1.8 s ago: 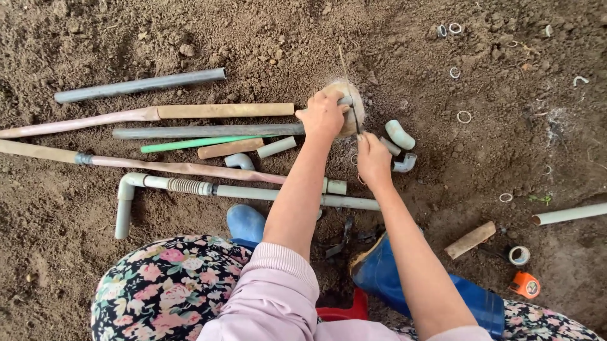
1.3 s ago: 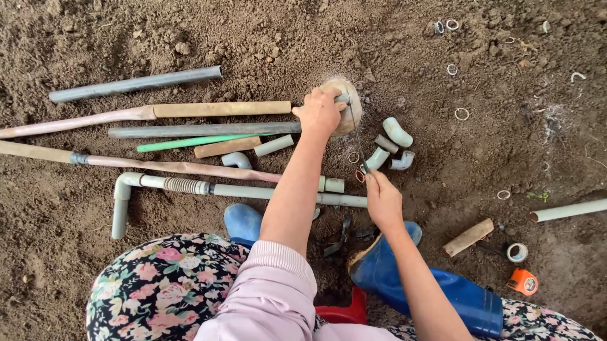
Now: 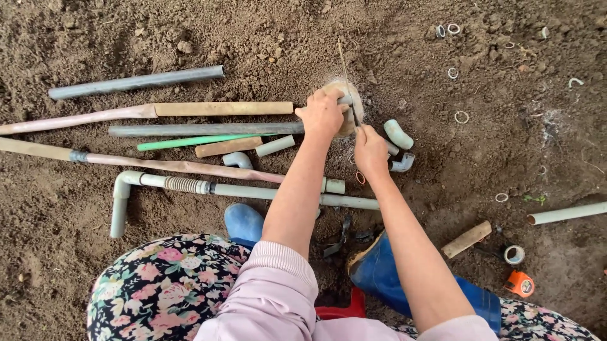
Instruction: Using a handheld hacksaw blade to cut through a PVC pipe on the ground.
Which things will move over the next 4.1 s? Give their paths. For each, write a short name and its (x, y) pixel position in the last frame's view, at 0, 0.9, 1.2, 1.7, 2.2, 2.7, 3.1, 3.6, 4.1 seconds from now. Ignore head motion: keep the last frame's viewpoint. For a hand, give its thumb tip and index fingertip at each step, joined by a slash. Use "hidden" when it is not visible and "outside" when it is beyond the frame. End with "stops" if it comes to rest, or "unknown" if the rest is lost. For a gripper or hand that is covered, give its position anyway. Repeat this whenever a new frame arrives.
hacksaw blade: (349, 95) (350, 97) (356, 123) (352, 109) (358, 134) (357, 139) (349, 94) (357, 109) (362, 139)
right hand: (358, 127)/(359, 124) (358, 126)/(355, 123) (365, 163)/(362, 157) (362, 144)/(362, 140) (366, 178)/(366, 173) (365, 184)/(367, 179) (361, 132)/(360, 130) (361, 149)/(359, 146) (384, 188)/(380, 178)

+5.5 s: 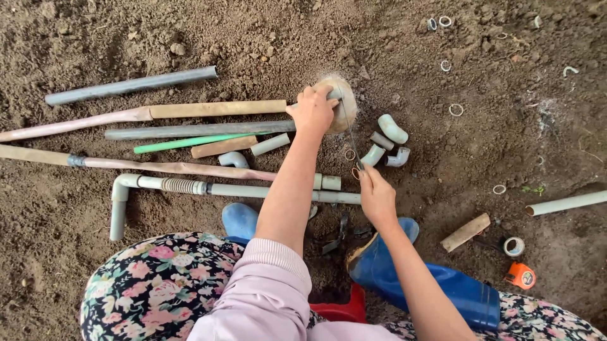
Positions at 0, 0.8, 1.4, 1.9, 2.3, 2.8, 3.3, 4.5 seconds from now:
hacksaw blade: (348, 127) (347, 130) (336, 92) (347, 130) (338, 89) (343, 94) (351, 142) (338, 88)
right hand: (363, 172)/(362, 163) (362, 169)/(361, 164) (344, 118)/(346, 116) (361, 176)/(362, 168) (345, 119)/(349, 114) (351, 127)/(352, 119) (359, 187)/(362, 179) (347, 116)/(350, 108)

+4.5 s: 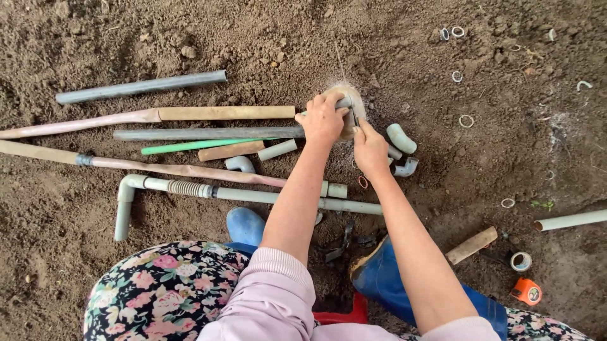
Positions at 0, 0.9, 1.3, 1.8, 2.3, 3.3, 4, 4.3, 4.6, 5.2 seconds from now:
hacksaw blade: (349, 97) (348, 97) (357, 125) (359, 133) (352, 108) (353, 111) (352, 105) (354, 117) (359, 141) (352, 104)
right hand: (358, 125)/(360, 116) (356, 129)/(359, 118) (366, 175)/(367, 161) (367, 177)/(370, 166) (361, 143)/(364, 134) (363, 144)/(364, 135) (361, 136)/(363, 127) (363, 154)/(364, 144) (372, 187)/(373, 175) (360, 135)/(363, 129)

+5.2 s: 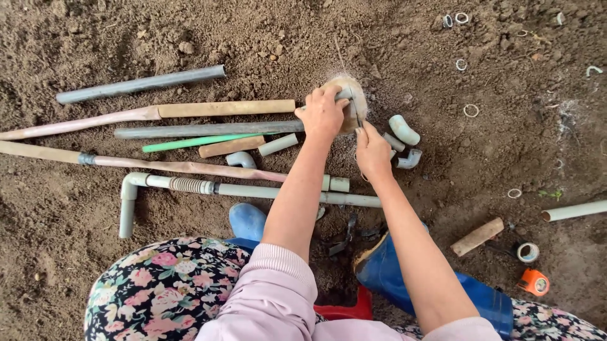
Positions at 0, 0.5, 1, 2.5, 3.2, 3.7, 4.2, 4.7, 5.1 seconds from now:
hacksaw blade: (352, 95) (360, 130) (356, 106) (361, 135) (360, 129) (354, 111) (353, 111) (354, 111) (348, 97)
right hand: (361, 127)/(364, 120) (372, 171)/(374, 164) (362, 136)/(363, 129) (377, 181)/(376, 169) (376, 173)/(378, 162) (365, 149)/(366, 141) (361, 152)/(365, 141) (367, 152)/(365, 140) (358, 129)/(360, 117)

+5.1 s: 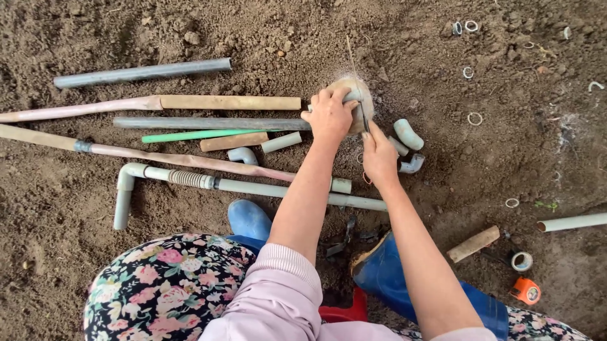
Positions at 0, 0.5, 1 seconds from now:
hacksaw blade: (359, 98) (365, 131) (361, 98)
right hand: (368, 131)/(369, 118) (375, 180)/(378, 167) (368, 129)/(370, 118)

